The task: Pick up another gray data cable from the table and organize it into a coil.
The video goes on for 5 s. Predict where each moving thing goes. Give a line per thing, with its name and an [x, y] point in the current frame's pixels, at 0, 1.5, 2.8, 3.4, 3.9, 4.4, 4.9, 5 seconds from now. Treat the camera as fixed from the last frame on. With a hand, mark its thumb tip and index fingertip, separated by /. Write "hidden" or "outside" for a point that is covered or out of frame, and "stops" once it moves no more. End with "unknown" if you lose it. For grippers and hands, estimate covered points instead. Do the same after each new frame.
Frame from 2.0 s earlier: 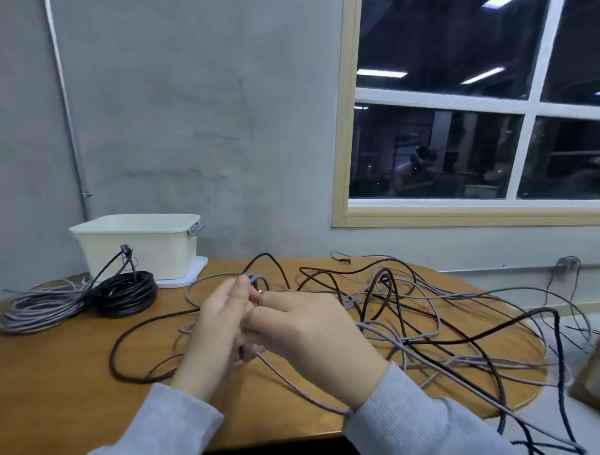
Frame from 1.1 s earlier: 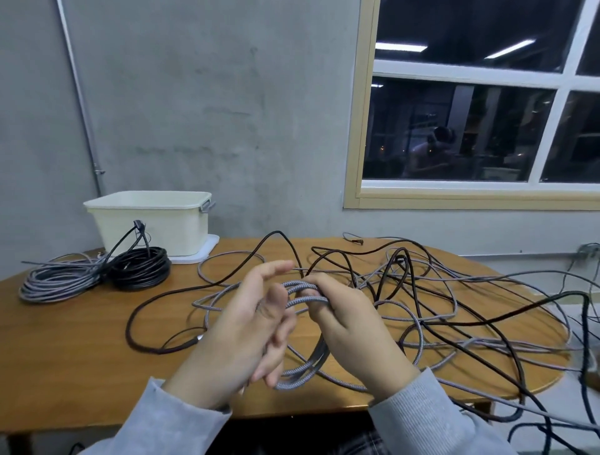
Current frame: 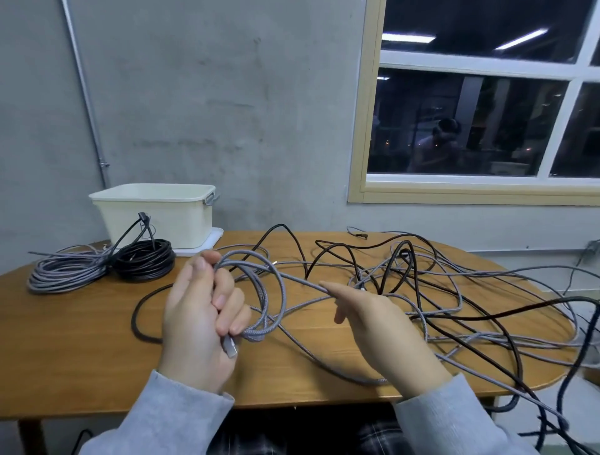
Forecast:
gray braided data cable: [251, 296] [268, 319] [313, 327] [261, 299] [255, 297] [260, 298] [281, 320] [281, 334]
left hand: [205, 254]/[219, 258] [249, 268]/[259, 277] [301, 280]/[313, 262] [226, 257]/[251, 240] [218, 257]/[241, 240] [227, 260]/[249, 244] [285, 265]/[299, 265] [266, 266]/[286, 260]
right hand: [347, 302]/[312, 271] [321, 292]/[301, 290] [318, 277]/[322, 300] [327, 294]/[328, 296] [312, 319]/[333, 323] [340, 357]/[302, 334] [274, 342]/[283, 320] [268, 348]/[277, 326]

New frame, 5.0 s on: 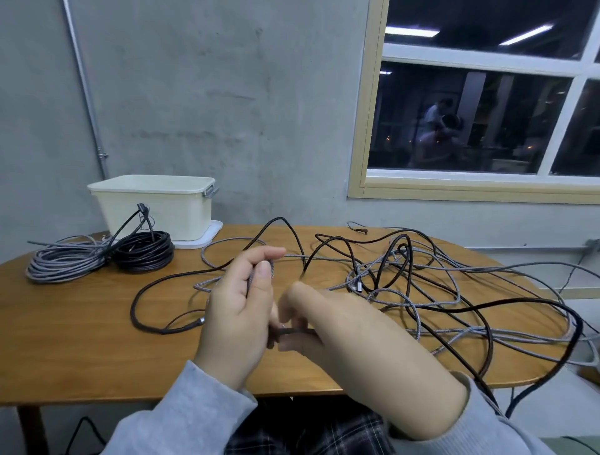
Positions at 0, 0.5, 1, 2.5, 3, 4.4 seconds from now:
gray braided data cable: [279, 324] [276, 311] [292, 327] [312, 327] [376, 257] [262, 271]
left hand: [266, 257]/[285, 251] [275, 272]/[292, 255] [274, 254]/[311, 244] [288, 272]/[315, 265] [362, 197]/[391, 191] [229, 221]/[249, 204]
right hand: [266, 337]/[275, 316] [310, 266]/[300, 267] [292, 272]/[281, 269] [313, 282]/[313, 290] [477, 240]/[508, 267] [313, 249]/[306, 251]

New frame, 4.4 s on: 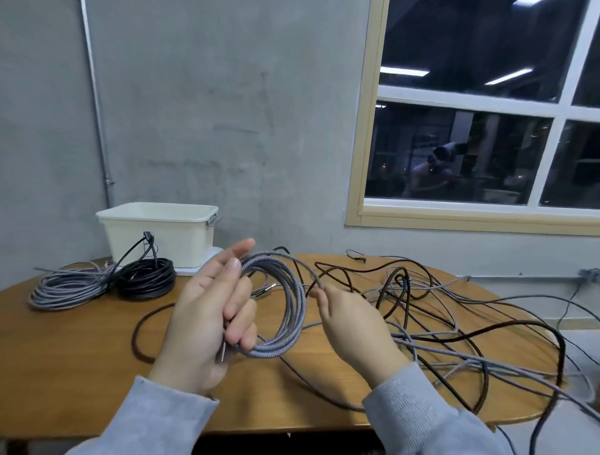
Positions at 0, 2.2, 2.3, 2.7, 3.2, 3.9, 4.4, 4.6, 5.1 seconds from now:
gray braided data cable: [267, 304] [263, 317] [276, 317] [278, 333] [297, 339] [251, 300] [250, 301] [247, 300] [254, 312]
left hand: [240, 259]/[259, 243] [267, 281]/[265, 284] [280, 280]/[277, 291] [270, 292]/[285, 293] [296, 310]/[314, 276] [211, 263]/[233, 242] [205, 261]/[222, 266] [211, 264]/[225, 268] [246, 273]/[246, 269]

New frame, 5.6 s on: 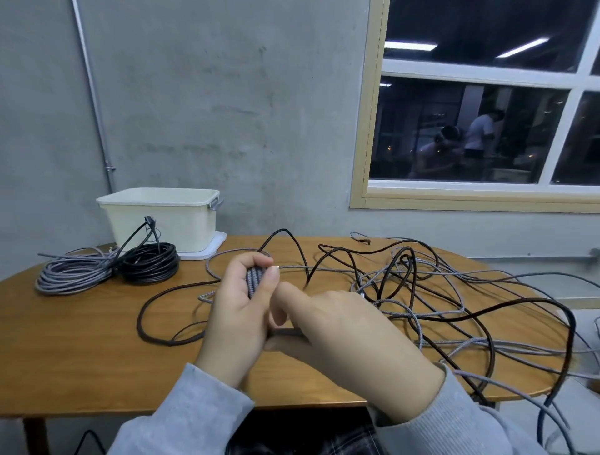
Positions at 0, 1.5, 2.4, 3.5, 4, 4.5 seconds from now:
gray braided data cable: [256, 285] [296, 325] [247, 286] [240, 289] [210, 285] [210, 284]
left hand: [267, 268]/[268, 265] [301, 301]/[320, 266] [189, 245]/[223, 248] [247, 253]/[217, 254] [214, 259]/[195, 263] [189, 246]/[179, 253]
right hand: [267, 334]/[283, 312] [321, 258]/[313, 264] [322, 276]/[333, 284] [298, 321]/[267, 300] [288, 325]/[273, 304] [326, 287]/[291, 274]

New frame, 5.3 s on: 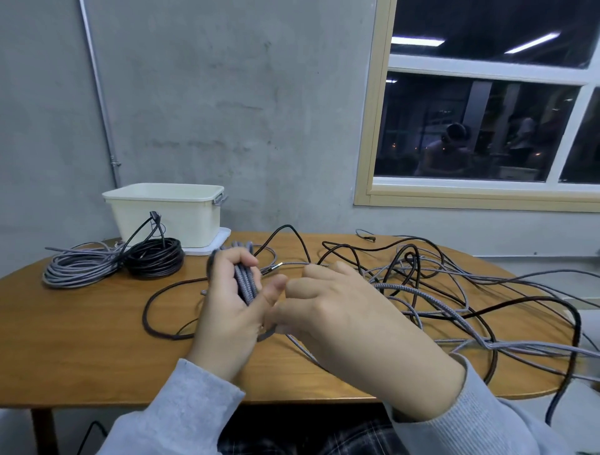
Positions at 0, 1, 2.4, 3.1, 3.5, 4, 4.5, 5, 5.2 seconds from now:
gray braided data cable: [244, 286] [299, 317] [276, 291] [217, 272] [240, 281] [264, 294] [278, 315] [285, 319] [290, 317]
left hand: [290, 274]/[255, 262] [278, 273]/[310, 247] [243, 253]/[258, 240] [181, 250]/[193, 246] [233, 244]/[233, 251] [232, 246]/[259, 259] [270, 280]/[298, 260] [248, 257]/[301, 247] [268, 265]/[297, 237]
right hand: [283, 328]/[271, 329] [315, 253]/[310, 262] [317, 276]/[319, 277] [316, 302]/[295, 282] unknown

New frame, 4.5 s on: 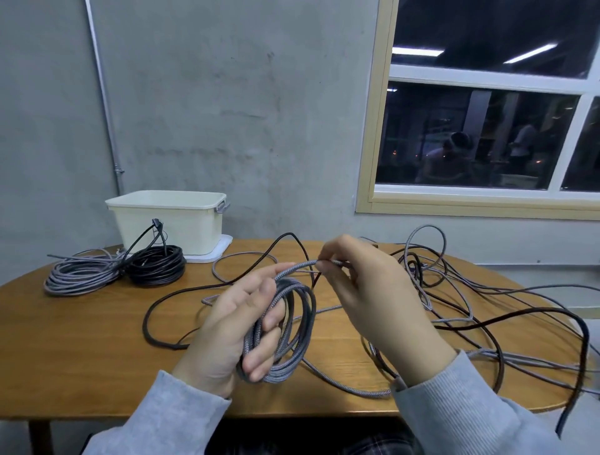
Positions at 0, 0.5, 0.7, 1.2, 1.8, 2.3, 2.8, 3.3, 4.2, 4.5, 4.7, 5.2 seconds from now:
gray braided data cable: [281, 326] [288, 330] [294, 329] [296, 336] [304, 337] [252, 299] [247, 296] [244, 294] [267, 312] [277, 326] [286, 330] [291, 323]
left hand: [274, 291]/[301, 270] [252, 268]/[304, 257] [272, 277]/[301, 247] [270, 279]/[311, 269] [298, 289]/[312, 263] [210, 259]/[224, 248] [198, 265]/[216, 262] [228, 258]/[226, 259] [261, 276]/[269, 278] [238, 282]/[287, 281] [293, 320]/[304, 287] [278, 282]/[294, 271]
right hand: [317, 262]/[319, 261] [310, 269]/[308, 274] [321, 268]/[307, 269] [295, 297]/[299, 304] [301, 290]/[311, 307] [340, 285]/[341, 281] [311, 297]/[329, 305] [314, 328]/[268, 309] [295, 313]/[287, 313] [297, 304]/[319, 299] [285, 292]/[327, 294] [313, 273]/[309, 269]

